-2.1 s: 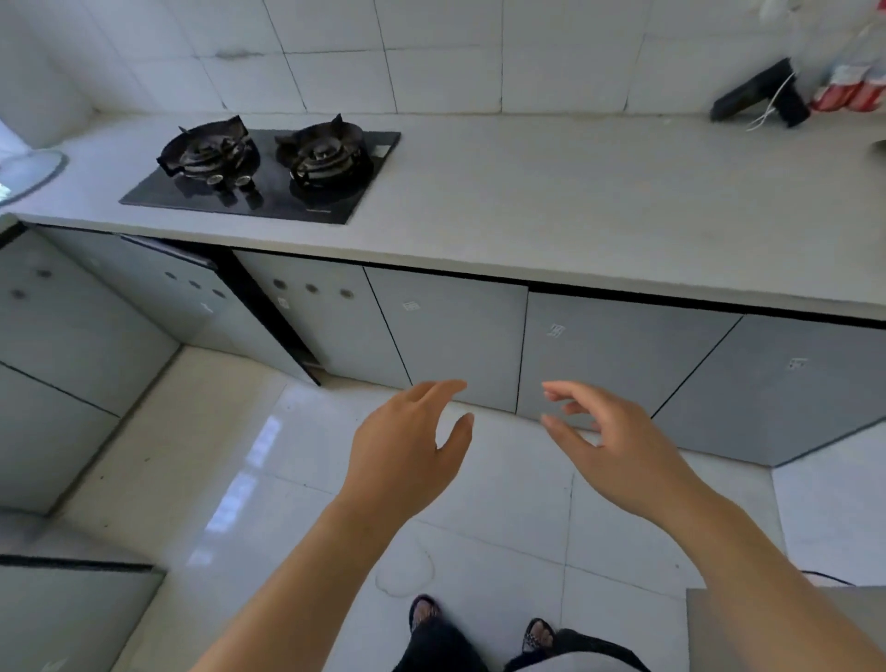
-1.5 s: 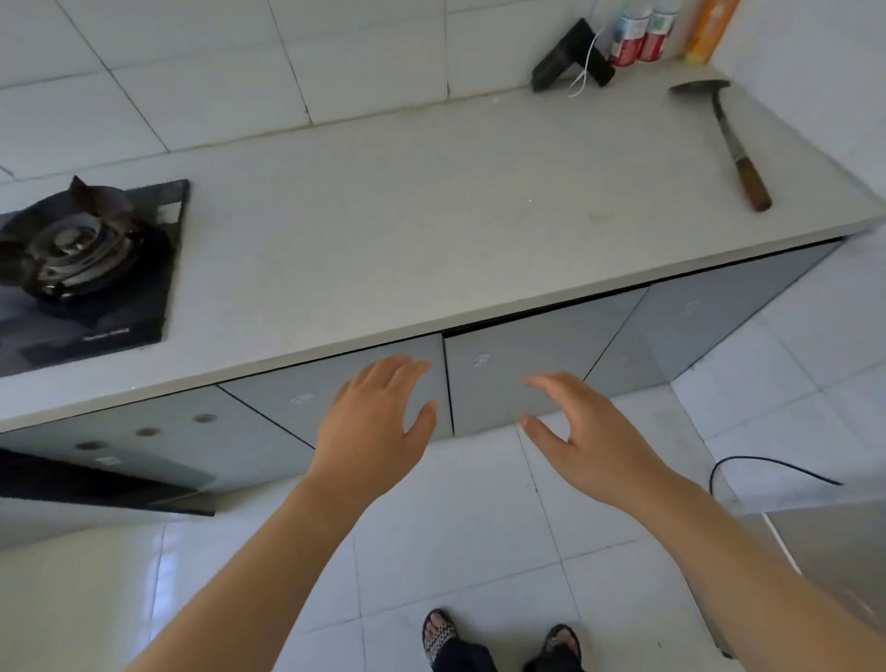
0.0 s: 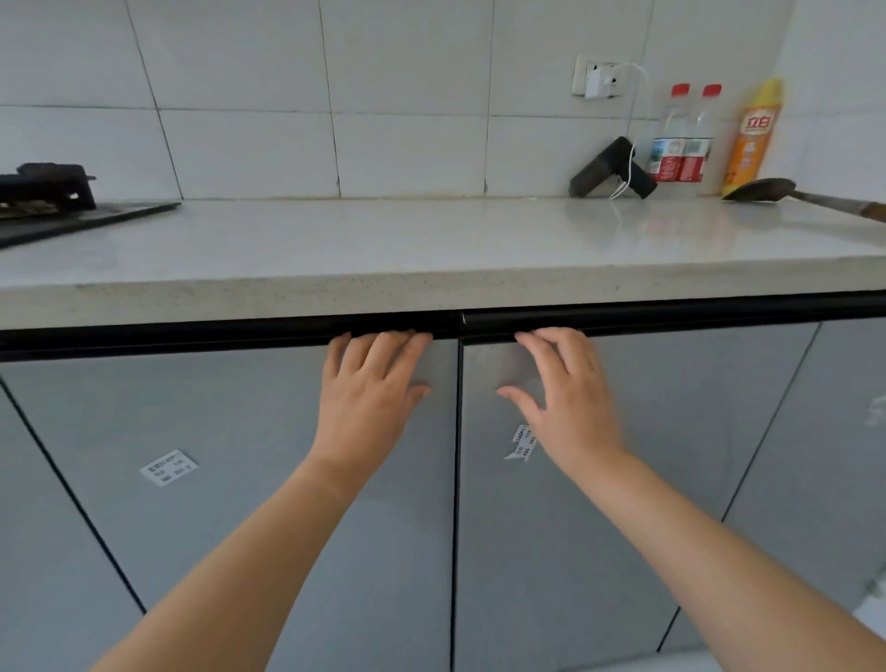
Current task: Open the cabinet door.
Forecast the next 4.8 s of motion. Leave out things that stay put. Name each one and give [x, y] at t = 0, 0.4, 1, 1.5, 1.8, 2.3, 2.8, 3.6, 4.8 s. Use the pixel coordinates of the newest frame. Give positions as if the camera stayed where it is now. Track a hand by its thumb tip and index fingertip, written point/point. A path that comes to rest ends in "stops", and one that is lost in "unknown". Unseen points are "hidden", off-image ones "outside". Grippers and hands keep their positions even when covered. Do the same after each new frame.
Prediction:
grey cabinet door with black frame: [602, 485] [615, 501] [624, 532] [629, 551] [645, 574] [686, 632] outside outside outside
left hand: [422, 378]/[414, 331] [412, 395]/[420, 336] [461, 473]/[466, 439] [503, 489]/[519, 467] [520, 510]/[544, 488] [584, 580]/[588, 577] outside outside outside
right hand: [502, 386]/[525, 336] [512, 403]/[533, 350] [537, 432]/[559, 373] [566, 445]/[581, 388] [629, 375]/[642, 333] [688, 424]/[684, 385] outside unknown

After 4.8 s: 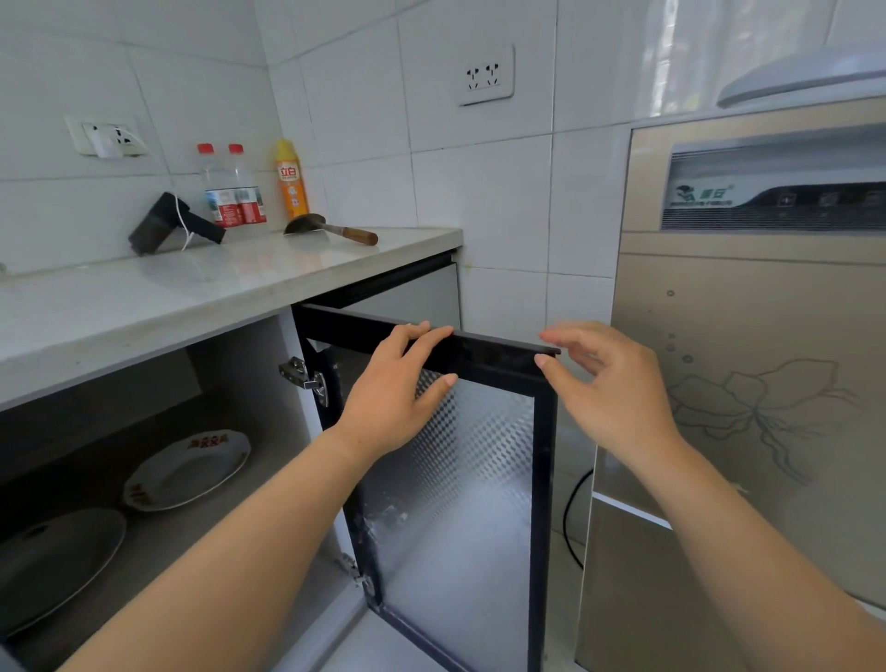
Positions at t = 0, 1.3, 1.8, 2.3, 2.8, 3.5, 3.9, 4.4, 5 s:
grey cabinet door with black frame: [450, 492] [333, 566] stops
left hand: [453, 375]/[448, 324] outside outside outside outside unknown
right hand: [541, 357]/[535, 335] outside outside outside outside outside unknown

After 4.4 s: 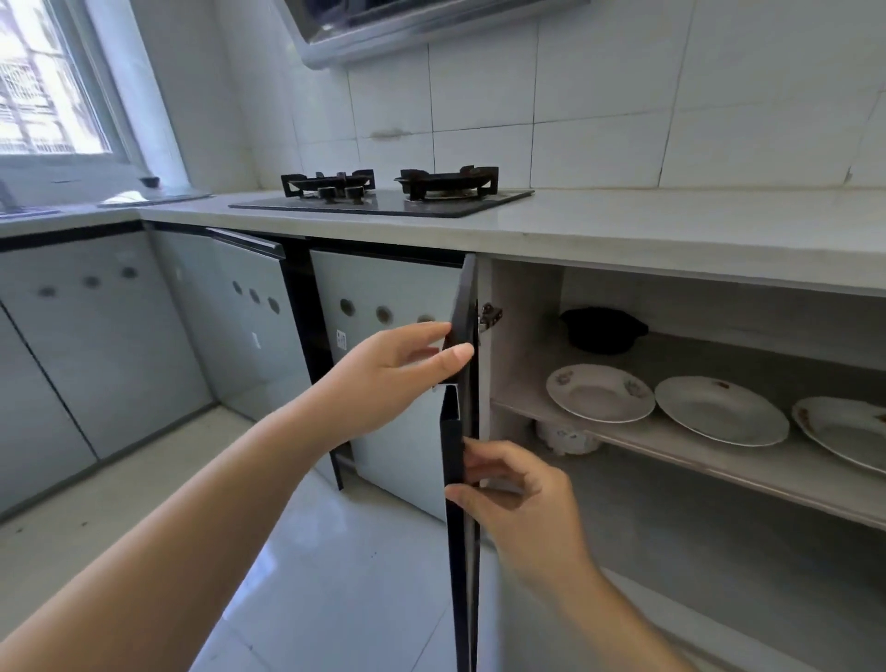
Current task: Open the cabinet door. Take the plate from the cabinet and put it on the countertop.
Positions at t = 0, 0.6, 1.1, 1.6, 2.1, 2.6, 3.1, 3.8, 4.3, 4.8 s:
grey cabinet door with black frame: [461, 478] [407, 468] [357, 451] [364, 452] [478, 399] stops
left hand: [484, 346]/[464, 320] [363, 353]/[380, 319] [290, 348]/[295, 308] [307, 325]/[327, 278] [526, 362]/[532, 334] [583, 458]/[579, 436] [590, 460]/[576, 444] [577, 434]/[565, 424] [555, 413]/[541, 410] [556, 401]/[547, 396]
right hand: [445, 495]/[451, 456] [403, 330]/[407, 289] [343, 325]/[351, 296] [352, 323]/[358, 291] [572, 385]/[573, 363] [658, 456]/[659, 438] [644, 438]/[647, 419] [609, 433]/[611, 426] stops

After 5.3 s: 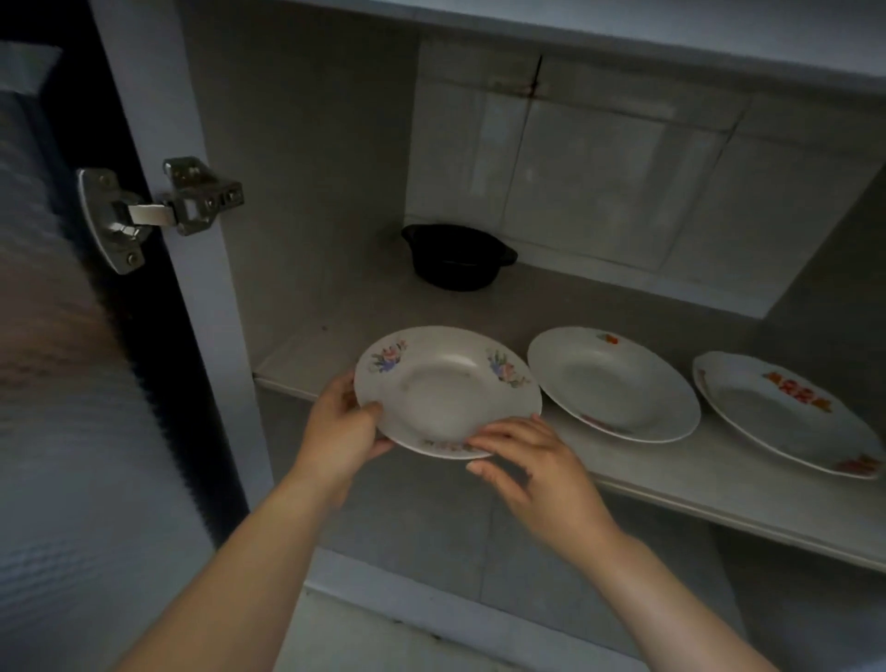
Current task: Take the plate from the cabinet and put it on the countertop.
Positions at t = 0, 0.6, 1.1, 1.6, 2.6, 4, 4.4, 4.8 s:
white plate with pink and blue flowers: [447, 391] [438, 402] [432, 409] [435, 427] [392, 507] hidden hidden hidden
left hand: [382, 406]/[382, 366] [372, 422]/[364, 382] [363, 429]/[351, 388] [358, 441]/[357, 386] [227, 521]/[250, 437] unknown
right hand: [467, 460]/[464, 444] [499, 408]/[506, 389] [491, 413]/[502, 383] [497, 449]/[509, 402] [490, 549]/[513, 460] unknown

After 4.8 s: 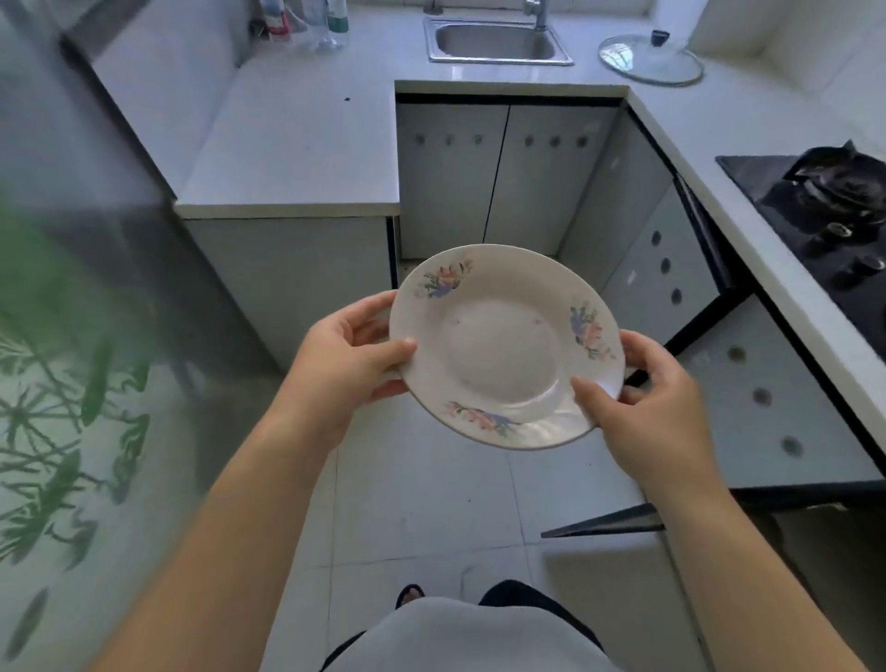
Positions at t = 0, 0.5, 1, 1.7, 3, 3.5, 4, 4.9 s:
white plate with pink and blue flowers: [505, 346] [556, 195] [620, 70] outside [752, 26] [754, 48] [752, 61] [751, 61]
left hand: [415, 341]/[414, 291] [492, 189]/[497, 151] [572, 62]/[578, 35] outside [721, 19]/[733, 13] [722, 41]/[732, 38] [722, 53]/[729, 49] [739, 28]/[734, 33]
right hand: [575, 377]/[603, 335] [605, 219]/[626, 186] [656, 95]/[679, 64] [685, 2]/outside [765, 39]/[780, 28] [769, 54]/[782, 52] [766, 69]/[781, 67] [763, 36]/[775, 46]

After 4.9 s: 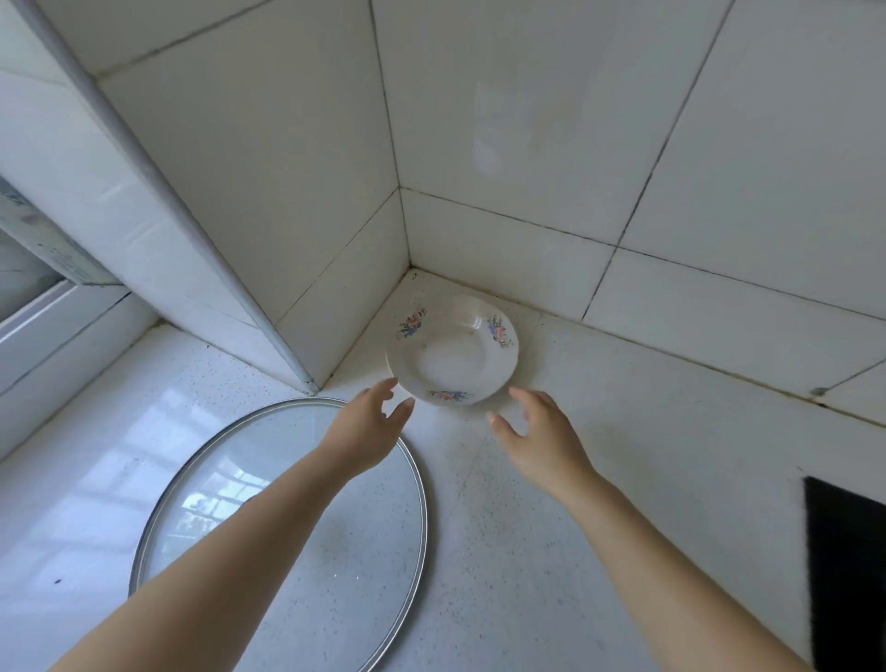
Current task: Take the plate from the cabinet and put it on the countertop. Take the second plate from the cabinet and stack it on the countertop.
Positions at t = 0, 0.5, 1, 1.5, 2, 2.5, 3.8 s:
left hand: [412, 396]/[396, 375] outside/[345, 630] outside unknown
right hand: [489, 408]/[511, 380] outside/[489, 668] unknown

